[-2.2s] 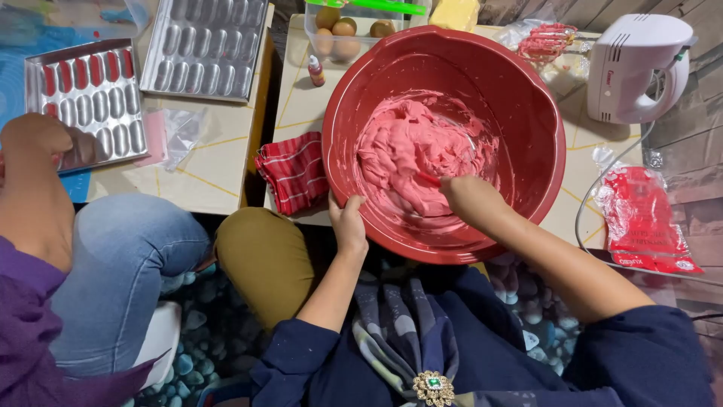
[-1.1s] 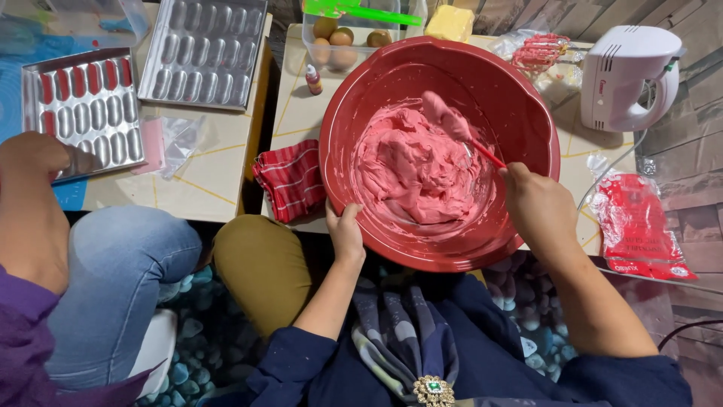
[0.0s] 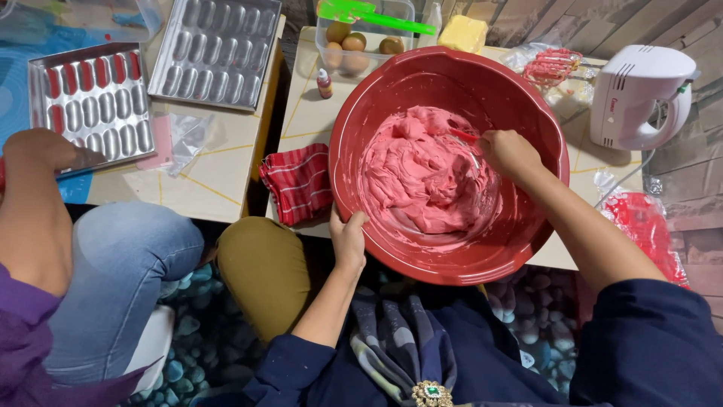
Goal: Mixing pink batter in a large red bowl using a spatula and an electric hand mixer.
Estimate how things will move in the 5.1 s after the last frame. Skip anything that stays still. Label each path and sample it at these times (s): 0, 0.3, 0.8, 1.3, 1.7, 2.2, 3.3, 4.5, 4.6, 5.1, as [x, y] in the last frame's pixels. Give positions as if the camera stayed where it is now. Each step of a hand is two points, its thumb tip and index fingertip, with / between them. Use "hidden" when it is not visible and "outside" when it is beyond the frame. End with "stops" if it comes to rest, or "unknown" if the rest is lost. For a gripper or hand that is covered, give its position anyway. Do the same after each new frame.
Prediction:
red spatula: [468, 137] [442, 136] [497, 171] [463, 144] [468, 167] [503, 172] [451, 230] [502, 155] [501, 150] [434, 132]
left hand: [372, 218]/[348, 191] [367, 215]/[348, 187] [356, 211]/[348, 186] [366, 212]/[346, 184] [365, 212]/[344, 184] [355, 211]/[347, 185] [364, 210]/[341, 183] stops
right hand: [484, 143]/[487, 150] [445, 139]/[453, 136] [527, 176]/[538, 169] [476, 150]/[489, 160] [488, 173]/[479, 161] [543, 182]/[532, 164] [471, 241]/[481, 244] [522, 171]/[522, 169] [517, 163]/[520, 165] [446, 130]/[459, 131]

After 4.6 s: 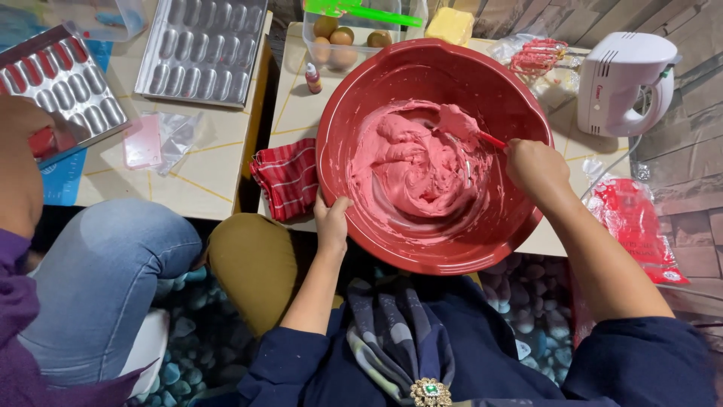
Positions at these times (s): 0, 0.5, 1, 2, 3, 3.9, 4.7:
red spatula: [491, 140] [425, 123] [436, 189] [430, 140] [505, 158] [412, 160] [413, 200]
right hand: [508, 153]/[511, 154] [436, 121]/[450, 121] [450, 189]/[452, 186] [443, 144]/[452, 141] [535, 165]/[533, 164] [429, 171]/[431, 175] [425, 206]/[432, 210]

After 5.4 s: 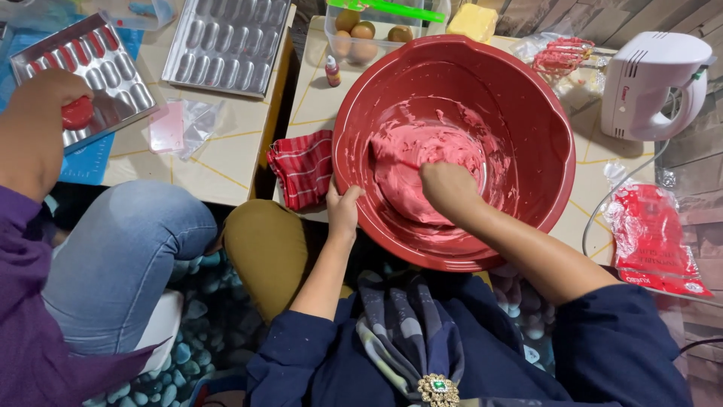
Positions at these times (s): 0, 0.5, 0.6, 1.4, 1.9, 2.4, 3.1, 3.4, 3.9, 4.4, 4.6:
red spatula: [413, 166] [493, 153] [488, 145] [520, 182] [487, 139] [496, 148] [467, 144] [494, 127] [453, 156] [442, 162] [462, 150]
left hand: [366, 193]/[347, 166] [366, 192]/[345, 164] [366, 192]/[345, 164] [388, 217]/[372, 194] [401, 221]/[372, 197] [359, 166]/[334, 149] [374, 114]/[367, 104] [373, 113]/[366, 103] [368, 112]/[363, 105] [369, 111]/[363, 105] [369, 117]/[365, 104]
right hand: [433, 178]/[434, 182] [508, 167]/[511, 166] [503, 160]/[504, 157] [543, 206]/[548, 213] [503, 162]/[498, 165] [516, 158]/[511, 159] [494, 156]/[484, 154] [514, 135]/[511, 139] [475, 160]/[474, 154] [451, 165]/[453, 159] [483, 155]/[482, 148]

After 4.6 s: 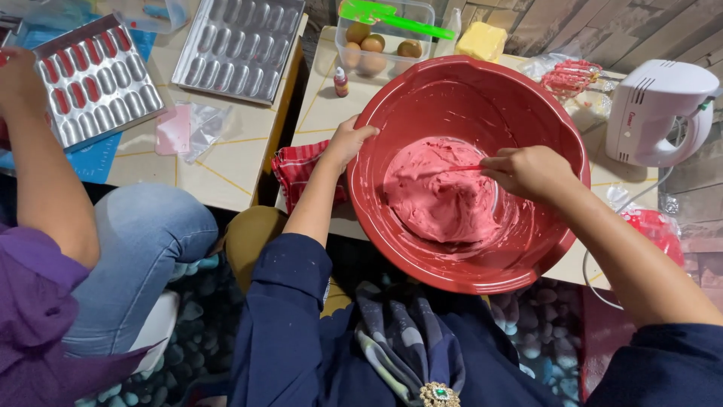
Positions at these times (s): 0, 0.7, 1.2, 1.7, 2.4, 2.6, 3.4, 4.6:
large red mixing bowl: [468, 174] [463, 181] [460, 189] [463, 185] [465, 174] [465, 174] [460, 173] [459, 178]
red spatula: [469, 168] [467, 152] [519, 190] [540, 186] [447, 161] [501, 160] [464, 185] [497, 157]
left hand: [379, 131]/[375, 118] [362, 204]/[357, 186] [363, 116]/[359, 106] [362, 186]/[348, 169] [389, 214]/[358, 195] [365, 174]/[342, 163] [363, 148]/[355, 135] [365, 167]/[355, 154]
right hand: [489, 174]/[489, 167] [490, 164]/[474, 153] [545, 216]/[538, 202] [557, 210]/[551, 209] [479, 172]/[459, 159] [521, 174]/[509, 158] [479, 191]/[483, 187] [515, 184]/[509, 174]

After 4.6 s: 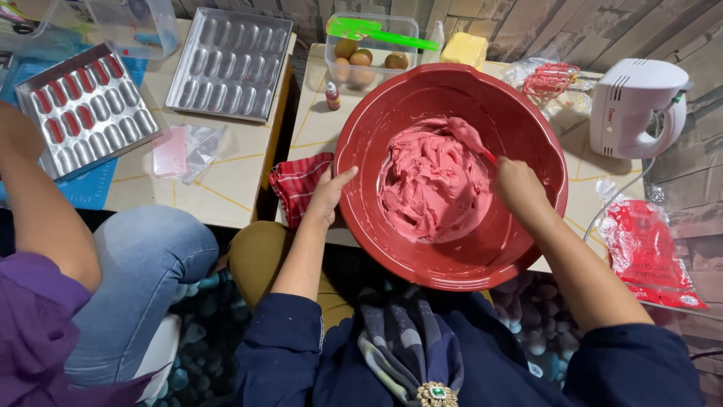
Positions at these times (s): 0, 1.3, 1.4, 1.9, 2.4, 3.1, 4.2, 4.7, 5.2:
red spatula: [487, 154] [435, 160] [439, 161] [492, 151] [417, 137] [504, 145] [510, 163] [525, 188] [452, 228]
left hand: [357, 171]/[348, 159] [351, 175]/[343, 164] [350, 175]/[342, 164] [350, 175]/[342, 163] [348, 173]/[339, 161] [348, 173]/[341, 162] stops
right hand: [506, 180]/[500, 170] [454, 172]/[443, 161] [465, 170]/[450, 162] [508, 164]/[515, 167] [427, 138]/[431, 142] [531, 158]/[531, 156] [547, 174]/[526, 156] [555, 192]/[554, 199] [463, 236]/[467, 237]

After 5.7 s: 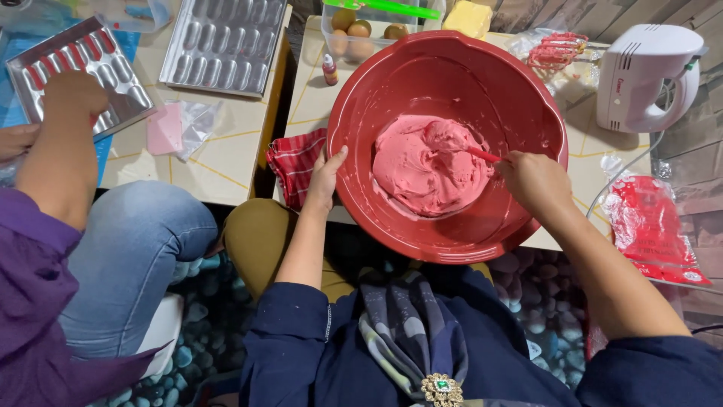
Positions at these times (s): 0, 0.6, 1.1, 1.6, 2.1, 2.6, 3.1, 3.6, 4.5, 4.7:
red spatula: [485, 156] [431, 168] [503, 169] [472, 138] [504, 172] [462, 179] [496, 203] [496, 142] [512, 160] [522, 205]
right hand: [498, 168]/[509, 169] [447, 176]/[448, 169] [521, 184]/[535, 187] [483, 151]/[479, 153] [549, 178]/[520, 162] [493, 203]/[483, 177] [526, 210]/[521, 202] [533, 158]/[522, 147] [545, 177]/[540, 165] [555, 211]/[555, 215]

